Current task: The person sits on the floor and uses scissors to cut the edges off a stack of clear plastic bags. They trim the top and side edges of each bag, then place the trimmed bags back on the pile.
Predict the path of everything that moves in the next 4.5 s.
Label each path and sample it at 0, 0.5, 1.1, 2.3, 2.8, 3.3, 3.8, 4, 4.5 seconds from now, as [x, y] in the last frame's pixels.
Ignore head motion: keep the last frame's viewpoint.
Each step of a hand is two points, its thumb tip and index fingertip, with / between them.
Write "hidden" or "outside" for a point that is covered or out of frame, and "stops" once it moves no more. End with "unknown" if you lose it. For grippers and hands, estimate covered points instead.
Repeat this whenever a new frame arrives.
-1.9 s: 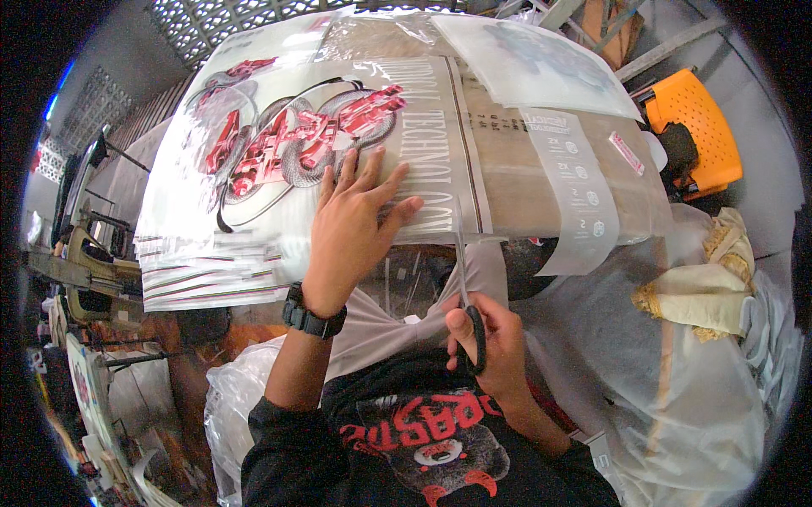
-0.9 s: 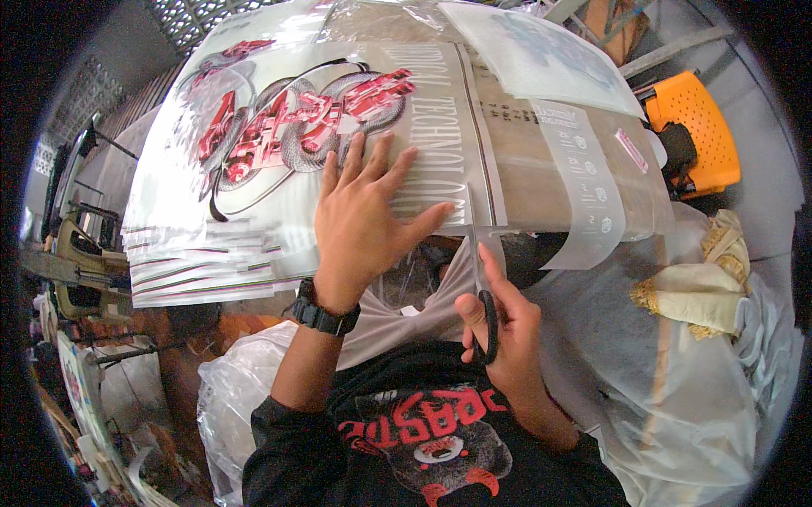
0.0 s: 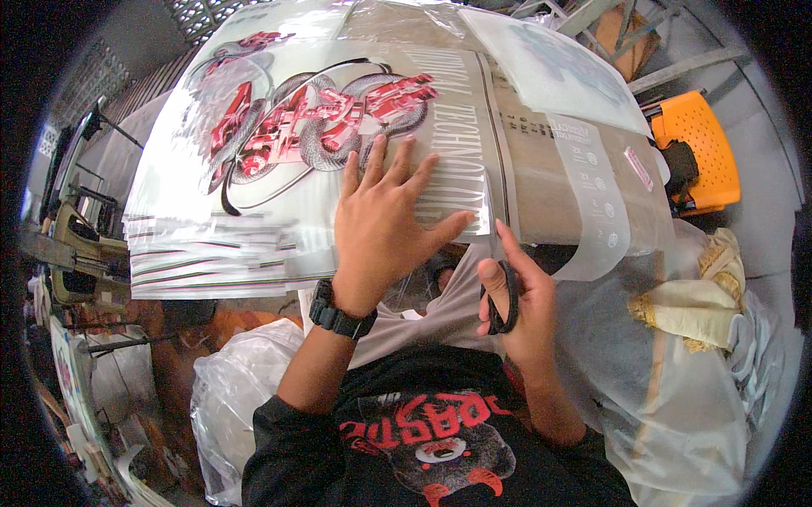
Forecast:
black-handled scissors: [496, 257] [497, 241] [495, 208] [495, 175] [491, 157] [488, 141] [484, 130] [483, 123] [478, 107]
right hand: [476, 265]/[495, 228] [479, 245]/[495, 216] [481, 211]/[493, 192] [480, 162]/[486, 158] [476, 143]/[486, 145] [470, 127]/[480, 131] [465, 114]/[476, 120] [463, 108]/[476, 113] [456, 91]/[473, 96]

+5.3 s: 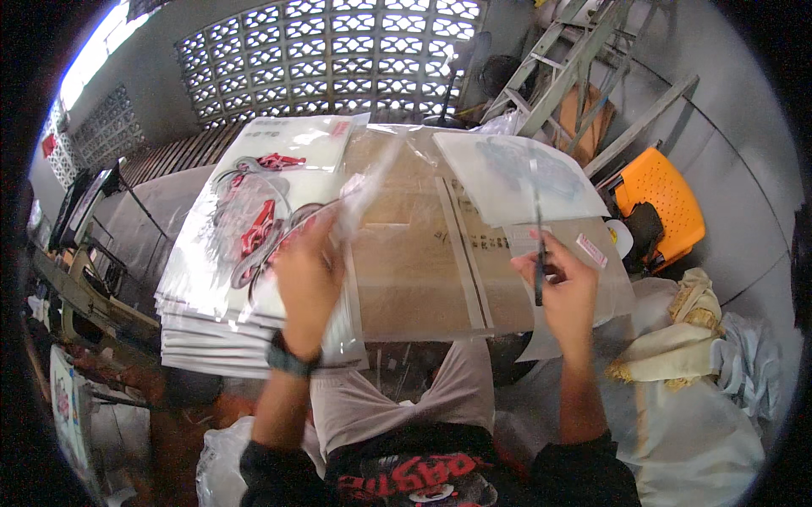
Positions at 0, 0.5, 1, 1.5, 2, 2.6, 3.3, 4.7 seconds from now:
black-handled scissors: [540, 241] [457, 372] [460, 398] [460, 402] [458, 389] [450, 385] [452, 387] [445, 360]
clear plastic sheet with red snake print: [311, 226] [343, 228] [333, 242] [335, 237] [336, 240] [333, 240] [331, 243] [329, 233]
left hand: [331, 241]/[336, 202] [266, 299]/[292, 280] [416, 336]/[412, 295] [412, 335]/[406, 293] [413, 332]/[406, 292] [418, 331]/[405, 295] [416, 332]/[408, 293] [415, 341]/[411, 304]
right hand: [522, 260]/[536, 234] [452, 396]/[445, 378] [454, 428]/[443, 410] [463, 421]/[443, 411] [458, 409]/[446, 404] [442, 398]/[436, 399] [440, 400]/[438, 399] [429, 368]/[430, 375]

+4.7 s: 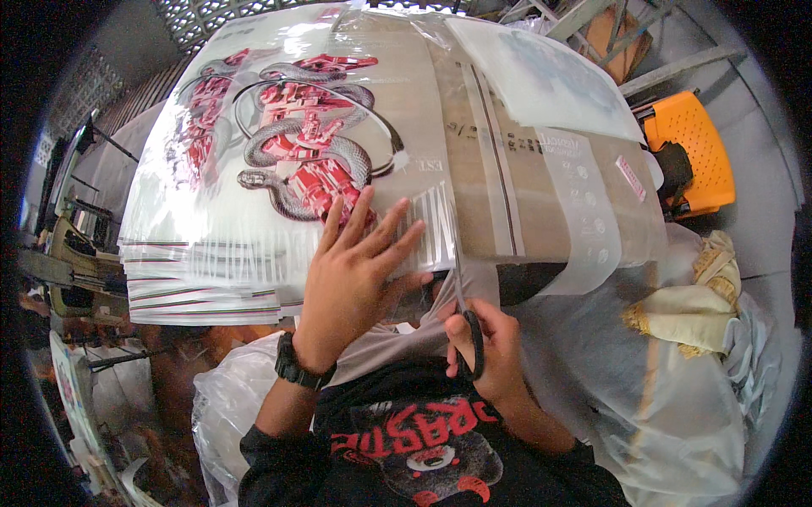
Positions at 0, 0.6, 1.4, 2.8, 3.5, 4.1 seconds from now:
black-handled scissors: [462, 304] [466, 293] [463, 275] [471, 205] [472, 135] [456, 84]
clear plastic sheet with red snake print: [304, 133] [305, 132] [306, 136] [311, 127] [319, 118] [291, 97]
left hand: [422, 274]/[418, 224] [413, 279]/[429, 235] [409, 286]/[425, 245] [401, 317]/[429, 268] [394, 342]/[430, 277] [288, 354]/[364, 300]
right hand: [441, 317]/[441, 319] [442, 308]/[445, 309] [447, 285]/[446, 295] [448, 205]/[469, 182] [450, 117]/[469, 135] [432, 58]/[455, 91]

